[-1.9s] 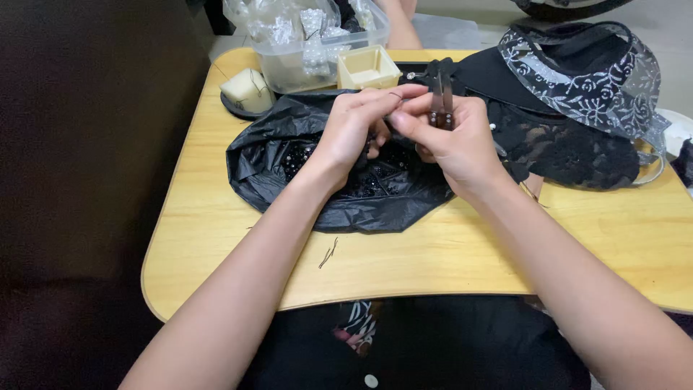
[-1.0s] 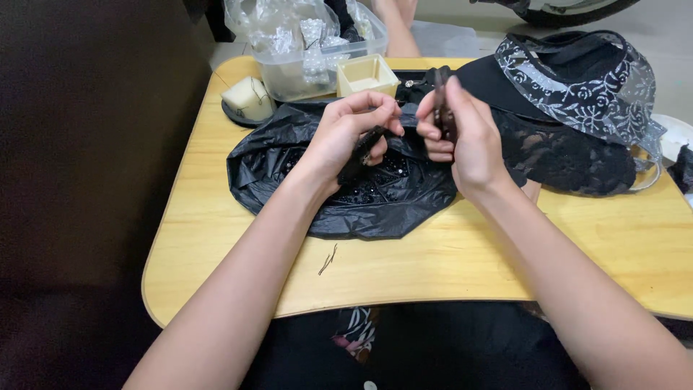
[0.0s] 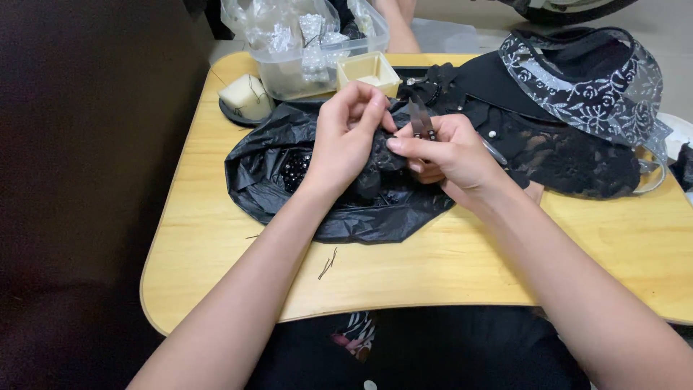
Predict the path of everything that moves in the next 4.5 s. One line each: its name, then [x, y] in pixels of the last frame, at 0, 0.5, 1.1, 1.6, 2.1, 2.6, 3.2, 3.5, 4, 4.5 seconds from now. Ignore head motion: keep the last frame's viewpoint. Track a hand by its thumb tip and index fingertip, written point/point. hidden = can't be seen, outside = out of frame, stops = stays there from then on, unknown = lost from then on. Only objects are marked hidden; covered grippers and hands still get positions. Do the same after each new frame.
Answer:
black lace fabric flower: [380, 163] [378, 159] [389, 190] [387, 206] [388, 213] [387, 209] [389, 209] [390, 208] [375, 199] [374, 182]
sewing needle with black thread: hidden [376, 88] [391, 94] [395, 139] [390, 148] [389, 163] [387, 166] [386, 165] hidden hidden
left hand: [381, 95]/[390, 101] [363, 82]/[373, 92] [388, 90]/[394, 95] [394, 101]/[398, 109] [389, 103]/[391, 109] [378, 111]/[387, 130] [387, 115]/[392, 142] [386, 116]/[390, 146] [364, 108]/[374, 126] [379, 99]/[377, 107]
right hand: [395, 144]/[398, 147] [402, 130]/[402, 139] [411, 126]/[414, 137] [406, 140]/[412, 151] [402, 150]/[408, 157] [398, 164]/[404, 168] [395, 170]/[405, 173] [393, 168]/[406, 172] [414, 119]/[425, 121] [401, 120]/[402, 96]

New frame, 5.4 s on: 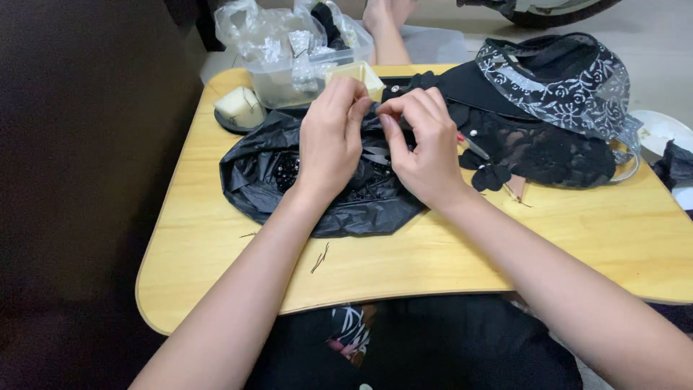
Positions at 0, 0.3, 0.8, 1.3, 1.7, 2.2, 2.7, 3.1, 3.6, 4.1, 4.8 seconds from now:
left hand: [365, 104]/[363, 102] [368, 94]/[365, 107] [367, 105]/[367, 100] [340, 88]/[338, 89] [294, 74]/[294, 80] [374, 114]/[372, 112] [362, 109]/[357, 109] [305, 75]/[308, 82] [314, 83]/[325, 95] [217, 50]/[242, 75] [198, 93]/[198, 100]
right hand: [384, 121]/[382, 115] [384, 109]/[381, 104] [380, 120]/[379, 117] [400, 96]/[401, 103] [390, 108]/[389, 112] [383, 122]/[381, 126] [388, 121]/[388, 128] [391, 122]/[390, 129] [388, 122]/[388, 131] [388, 124]/[389, 134] [392, 120]/[381, 123]

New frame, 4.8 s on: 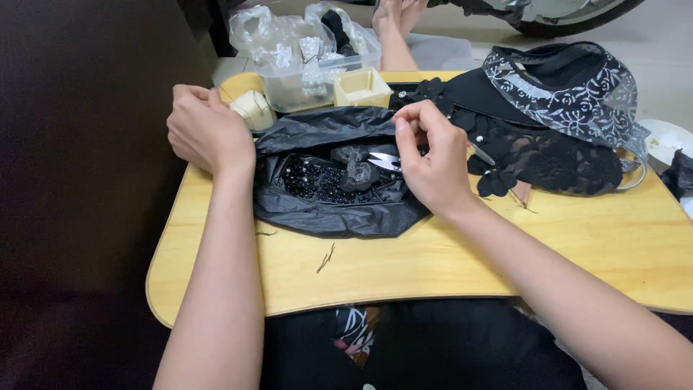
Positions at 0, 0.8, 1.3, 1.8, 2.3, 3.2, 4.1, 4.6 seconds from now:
red and gray hook tool: [481, 153] [481, 153] [461, 143] [448, 136] [449, 110] [433, 154] hidden hidden
sewing needle with black thread: hidden [382, 114] [364, 111] hidden hidden hidden [393, 125] [393, 125]
left hand: [209, 93]/[209, 100] [377, 117]/[386, 115] [358, 124]/[365, 118] [357, 123]/[368, 110] [351, 113]/[356, 109] [363, 118]/[368, 112] [389, 137]/[393, 115] [390, 135]/[394, 113]
right hand: [400, 123]/[390, 125] [383, 125]/[384, 118] [443, 127]/[452, 115] [453, 147]/[464, 145] [457, 120]/[449, 118] [418, 102]/[403, 102] [398, 121]/[397, 123] [396, 121]/[396, 124]

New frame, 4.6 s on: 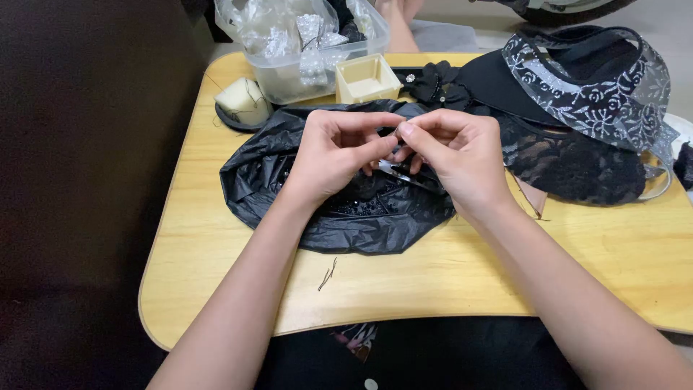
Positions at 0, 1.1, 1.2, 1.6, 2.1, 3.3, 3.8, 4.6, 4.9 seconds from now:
sewing needle with black thread: [396, 131] [393, 141] [393, 141] [390, 132] [392, 134] hidden hidden [397, 109] [391, 122]
left hand: [392, 143]/[397, 118] [382, 148]/[387, 139] [381, 150]/[388, 141] [382, 135]/[385, 127] [384, 137]/[392, 133] [370, 127]/[370, 132] [349, 129]/[351, 128] [372, 138]/[369, 128] [378, 126]/[374, 117]
right hand: [399, 127]/[399, 130] [401, 132]/[397, 131] [401, 132]/[397, 130] [398, 136]/[394, 136] [403, 133]/[397, 136] [394, 143]/[392, 131] [415, 126]/[411, 122] [406, 121]/[391, 123] [391, 132]/[388, 139]

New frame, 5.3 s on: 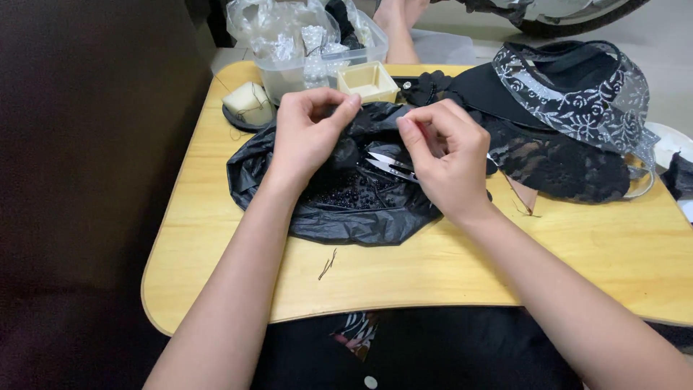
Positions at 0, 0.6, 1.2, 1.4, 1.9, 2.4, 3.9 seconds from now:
red and gray hook tool: [430, 136] [464, 110] [423, 137] [451, 124] [452, 123] [453, 123] [441, 118]
black thread spool with yellow core: hidden hidden hidden hidden [435, 135] [424, 95] [410, 96]
left hand: [357, 103]/[357, 104] [347, 116]/[340, 94] [378, 162]/[358, 158] [372, 158]/[357, 158] [370, 160]/[353, 163] [392, 161]/[393, 168] [375, 98]/[386, 99]
right hand: [403, 117]/[400, 128] [443, 84]/[443, 90] [397, 120]/[400, 132] [424, 107]/[425, 115] [421, 140]/[426, 130] [425, 109]/[437, 110] [416, 103]/[416, 100]

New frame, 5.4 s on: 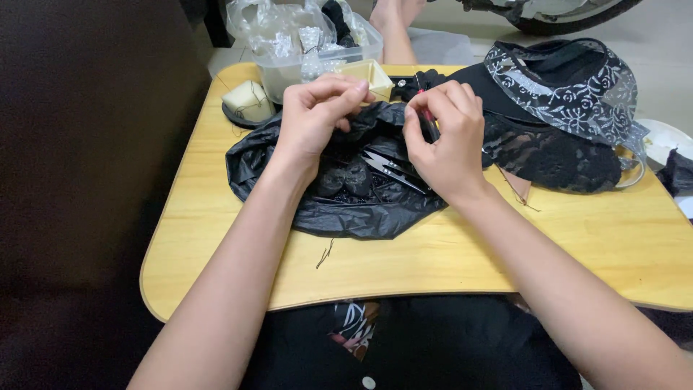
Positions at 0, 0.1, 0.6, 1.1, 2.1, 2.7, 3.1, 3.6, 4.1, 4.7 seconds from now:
red and gray hook tool: [430, 120] [430, 121] [418, 123] [422, 123] [415, 128] [417, 126] [406, 107] [398, 110] stops
left hand: [365, 86]/[368, 94] [362, 80]/[367, 90] [393, 119]/[385, 101] [389, 111]/[390, 111] [363, 85]/[358, 70] [356, 93]/[343, 79] [366, 97]/[355, 79] [381, 107]/[369, 74] [378, 109]/[371, 80] [379, 109]/[373, 73]
right hand: [408, 110]/[409, 114] [409, 111]/[409, 116] [397, 116]/[397, 118] [402, 112]/[402, 117] [398, 126]/[398, 124] [397, 120]/[397, 117] [400, 105]/[400, 93] [405, 107]/[393, 103] [402, 116]/[395, 104] [398, 119]/[390, 109]

